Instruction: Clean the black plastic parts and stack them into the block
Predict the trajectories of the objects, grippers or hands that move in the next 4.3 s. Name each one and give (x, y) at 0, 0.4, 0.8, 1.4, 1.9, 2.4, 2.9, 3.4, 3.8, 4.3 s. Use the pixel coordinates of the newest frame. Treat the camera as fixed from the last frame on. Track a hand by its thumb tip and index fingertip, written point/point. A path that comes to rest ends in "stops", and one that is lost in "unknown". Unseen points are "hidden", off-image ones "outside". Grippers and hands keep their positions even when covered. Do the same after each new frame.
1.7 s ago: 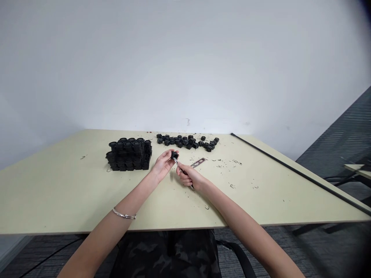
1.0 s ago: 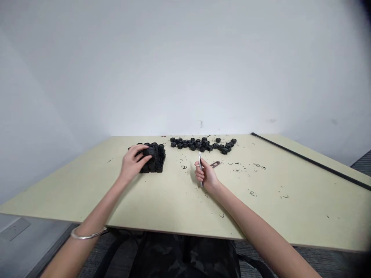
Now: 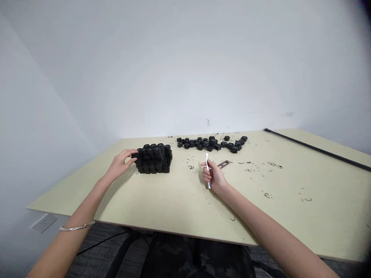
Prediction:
silver utility knife: (208, 170) (208, 170) (207, 170) (207, 170) (212, 167) (216, 166) (215, 167) (209, 165) (203, 165) (199, 166)
small black plastic part: hidden hidden hidden hidden hidden (209, 149) (205, 150) (190, 159) (186, 163) (188, 162)
left hand: (137, 157)/(139, 153) (137, 157)/(139, 153) (143, 162)/(131, 151) (142, 163)/(130, 153) (190, 151)/(190, 142) (204, 151)/(208, 140) (204, 153)/(206, 149) (190, 158)/(190, 158) (185, 158)/(186, 162) (187, 156)/(188, 160)
right hand: (207, 159)/(204, 164) (206, 159)/(204, 165) (206, 159)/(204, 165) (206, 159)/(204, 165) (207, 167)/(211, 159) (211, 164)/(216, 159) (213, 163)/(216, 159) (207, 165)/(205, 160) (204, 172)/(201, 170) (198, 166)/(197, 170)

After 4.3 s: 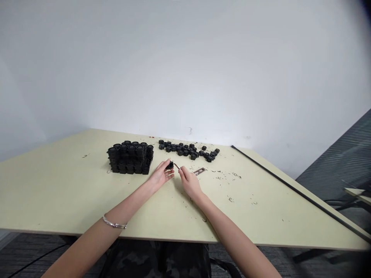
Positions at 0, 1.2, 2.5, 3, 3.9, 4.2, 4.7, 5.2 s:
silver utility knife: (180, 171) (187, 176) stops
left hand: (170, 160)/(170, 164) (178, 167)/(175, 168) stops

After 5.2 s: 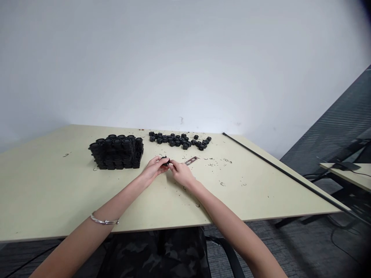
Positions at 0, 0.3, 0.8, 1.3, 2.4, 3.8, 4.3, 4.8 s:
small black plastic part: (166, 161) (166, 161) (165, 162) (165, 163) (170, 161) (100, 147) (100, 150) (101, 151)
left hand: (169, 159)/(163, 162) (169, 158)/(164, 161) (171, 159)/(163, 162) (169, 157)/(166, 162) (167, 154)/(170, 161) (104, 151)/(102, 140) (101, 157)/(106, 149) (103, 156)/(108, 150)
right hand: (170, 165)/(168, 164) (171, 165)/(168, 166) (170, 166)/(170, 167) (170, 166)/(169, 160) (169, 164)/(170, 156) (172, 163)/(166, 159) (171, 166)/(164, 163) (169, 167)/(161, 164)

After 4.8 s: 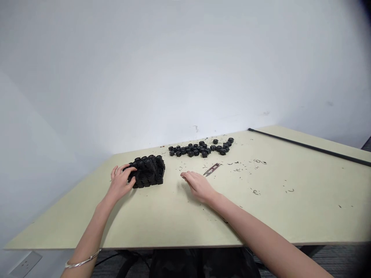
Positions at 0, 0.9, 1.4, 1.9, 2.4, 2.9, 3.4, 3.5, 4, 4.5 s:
silver utility knife: (192, 180) (199, 171) (200, 172) (214, 170) (204, 166) (188, 178) (192, 174) (194, 172) (195, 178) (194, 181)
small black plastic part: (170, 148) (170, 148) (170, 148) (170, 148) (170, 148) (170, 148) (170, 148) (170, 148) (168, 149) (182, 150)
left hand: (133, 177)/(136, 172) (165, 186)/(172, 184) (183, 185)/(190, 186) (187, 168)/(191, 168) (185, 149)/(182, 146) (181, 143)/(177, 141) (183, 149)/(182, 148) (183, 149)/(183, 148) (174, 144)/(172, 142) (182, 145)/(182, 146)
right hand: (188, 180)/(180, 178) (189, 170)/(186, 167) (190, 167)/(189, 170) (213, 155)/(207, 161) (199, 166)/(197, 161) (187, 175)/(181, 175) (193, 172)/(185, 176) (194, 171)/(187, 175) (196, 172)/(190, 175) (194, 176)/(189, 177)

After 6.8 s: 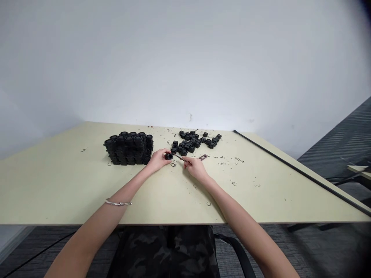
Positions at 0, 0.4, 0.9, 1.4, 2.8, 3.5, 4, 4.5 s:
silver utility knife: (183, 160) (185, 161) (186, 160) (186, 161) (181, 167) (184, 168) (185, 167) (187, 165)
left hand: (172, 161)/(171, 153) (172, 162)/(173, 155) (173, 160)/(174, 153) (172, 157)/(173, 151) (169, 154)/(173, 152) (170, 155)/(172, 153) stops
right hand: (187, 163)/(180, 159) (188, 165)/(181, 160) (187, 163)/(181, 158) (184, 162)/(179, 159) (174, 168)/(171, 168) (177, 162)/(171, 167) (180, 160)/(174, 165) (181, 157)/(176, 161)

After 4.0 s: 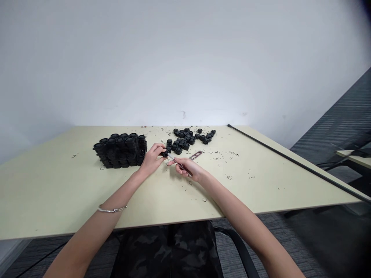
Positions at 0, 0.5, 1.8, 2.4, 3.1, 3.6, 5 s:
silver utility knife: (180, 165) (182, 163) (181, 158) (181, 160) (181, 159) (181, 159) (184, 158)
small black plastic part: (164, 154) (165, 152) (165, 152) (167, 156) (168, 157) (167, 157) (169, 162)
left hand: (166, 156)/(167, 153) (166, 155)/(169, 149) (167, 155)/(170, 150) (169, 158)/(172, 153) (168, 160)/(172, 155) (168, 160)/(172, 155) (171, 164)/(174, 161)
right hand: (175, 159)/(169, 165) (175, 156)/(170, 160) (176, 158)/(177, 161) (175, 158)/(180, 162) (175, 159)/(181, 162) (176, 159)/(181, 161) (179, 156)/(185, 159)

